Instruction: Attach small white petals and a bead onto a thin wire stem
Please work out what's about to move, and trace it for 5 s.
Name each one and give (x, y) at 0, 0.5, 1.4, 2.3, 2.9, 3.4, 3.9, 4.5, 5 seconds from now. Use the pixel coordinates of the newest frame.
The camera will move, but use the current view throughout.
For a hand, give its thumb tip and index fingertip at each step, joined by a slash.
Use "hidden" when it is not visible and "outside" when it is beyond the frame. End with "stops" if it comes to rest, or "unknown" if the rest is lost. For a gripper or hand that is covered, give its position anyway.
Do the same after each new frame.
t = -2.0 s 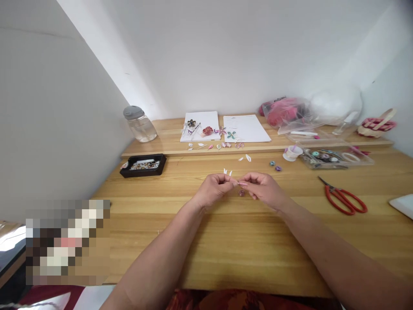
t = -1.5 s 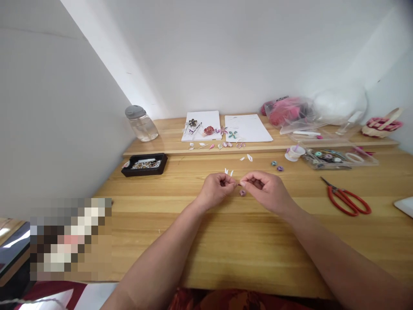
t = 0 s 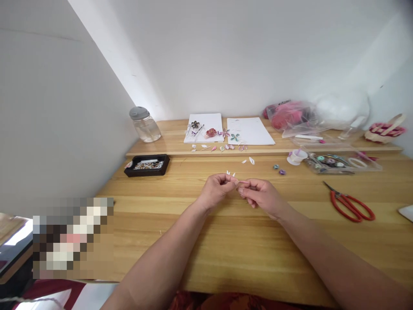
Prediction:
thin wire stem with pink wrapping: (240, 182) (238, 181) (240, 179) (246, 189) (239, 182) (244, 189) (245, 190) (246, 191) (242, 180)
left hand: (240, 181)/(237, 185) (237, 181)/(234, 183) (239, 178)/(235, 182) (245, 188)/(242, 191) (239, 181)/(235, 184) (242, 189)/(240, 191) (244, 191)/(242, 193) (246, 193)/(243, 194) (241, 180)/(236, 183)
right hand: (238, 189)/(242, 192) (240, 190)/(242, 195) (238, 189)/(242, 193) (244, 182)/(247, 186) (244, 186)/(245, 189) (246, 184)/(245, 186) (245, 185)/(245, 187) (244, 184)/(246, 188) (240, 186)/(243, 189)

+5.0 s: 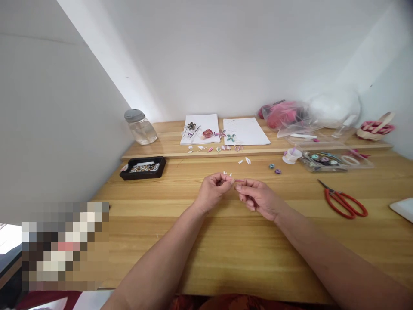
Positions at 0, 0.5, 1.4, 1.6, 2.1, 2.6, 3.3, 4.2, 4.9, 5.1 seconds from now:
thin wire stem with pink wrapping: (237, 181) (237, 186) (235, 182) (238, 190) (238, 181) stops
left hand: (237, 180)/(232, 183) (237, 187)/(234, 188) (233, 182)/(230, 183) (234, 190)/(235, 192) (238, 180)/(235, 184) stops

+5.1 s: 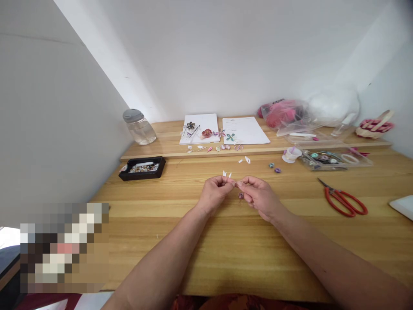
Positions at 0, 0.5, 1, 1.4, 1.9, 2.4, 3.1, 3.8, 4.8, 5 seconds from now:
thin wire stem with pink wrapping: (236, 181) (236, 181) (236, 180) (238, 188) (239, 183) (236, 185) (236, 180) (241, 191) (242, 191) (240, 185)
left hand: (239, 182)/(234, 186) (238, 181)/(233, 185) (233, 181)/(230, 182) (237, 189)/(234, 191) (238, 183)/(234, 187) (236, 184)/(232, 186) (236, 179)/(231, 183) (241, 192)/(240, 195) (242, 192)/(240, 193) (239, 184)/(237, 188)
right hand: (237, 181)/(242, 188) (236, 182)/(240, 186) (234, 190)/(237, 195) (241, 183)/(241, 187) (236, 185)/(238, 187) (240, 186)/(240, 190) (234, 186)/(237, 190) (241, 183)/(243, 186) stops

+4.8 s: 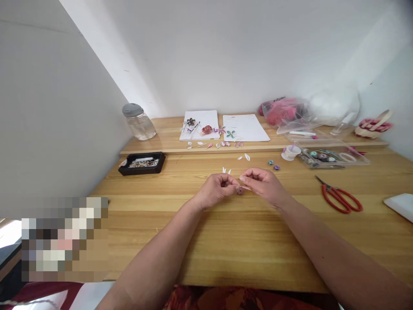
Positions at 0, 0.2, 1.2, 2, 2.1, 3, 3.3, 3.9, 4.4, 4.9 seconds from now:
thin wire stem with pink wrapping: (241, 187) (239, 180) (240, 183) (241, 186) (242, 187) (238, 185) (241, 183) (235, 180) (240, 180) (235, 179)
left hand: (241, 187)/(239, 189) (239, 180)/(236, 183) (240, 183)/(237, 187) (241, 187)/(237, 189) (243, 189)/(239, 190) (238, 186)/(235, 187) (241, 183)/(238, 186) (236, 179)/(232, 181) (239, 180)/(236, 183) (235, 178)/(231, 180)

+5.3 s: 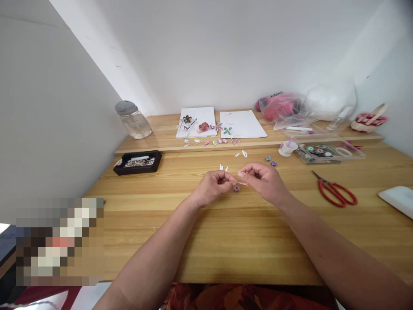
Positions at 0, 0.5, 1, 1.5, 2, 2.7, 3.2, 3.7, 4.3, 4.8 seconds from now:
thin wire stem with pink wrapping: (239, 183) (235, 175) (235, 180) (234, 173) (238, 182) (231, 172) (239, 180) (231, 174) (236, 178) (237, 177)
left hand: (237, 182)/(235, 185) (234, 174)/(230, 177) (232, 183)/(232, 183) (234, 172)/(229, 176) (234, 185)/(234, 185) (228, 173)/(226, 174) (238, 180)/(235, 182) (227, 175)/(226, 176) (238, 179)/(235, 182) (238, 177)/(234, 181)
right hand: (240, 173)/(241, 176) (233, 179)/(236, 181) (237, 177)/(238, 181) (232, 181)/(237, 183) (238, 177)/(240, 180) (229, 182)/(235, 186) (238, 174)/(241, 178) (230, 182)/(235, 185) (237, 173)/(239, 176) (238, 173)/(239, 176)

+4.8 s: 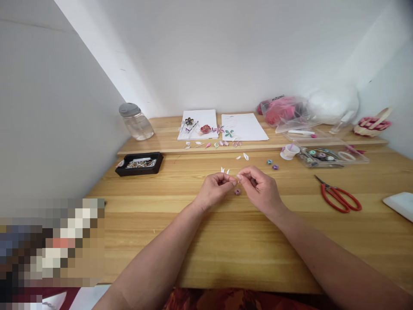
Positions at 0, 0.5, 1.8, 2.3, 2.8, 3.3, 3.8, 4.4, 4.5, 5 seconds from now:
left hand: (239, 181)/(236, 184) (240, 181)/(236, 184) (241, 182)/(236, 186) (242, 181)/(236, 185) (241, 181)/(235, 184) (240, 182)/(236, 186) (242, 186)/(238, 188) (232, 177)/(228, 180) (235, 180)/(230, 183) (236, 177)/(231, 181)

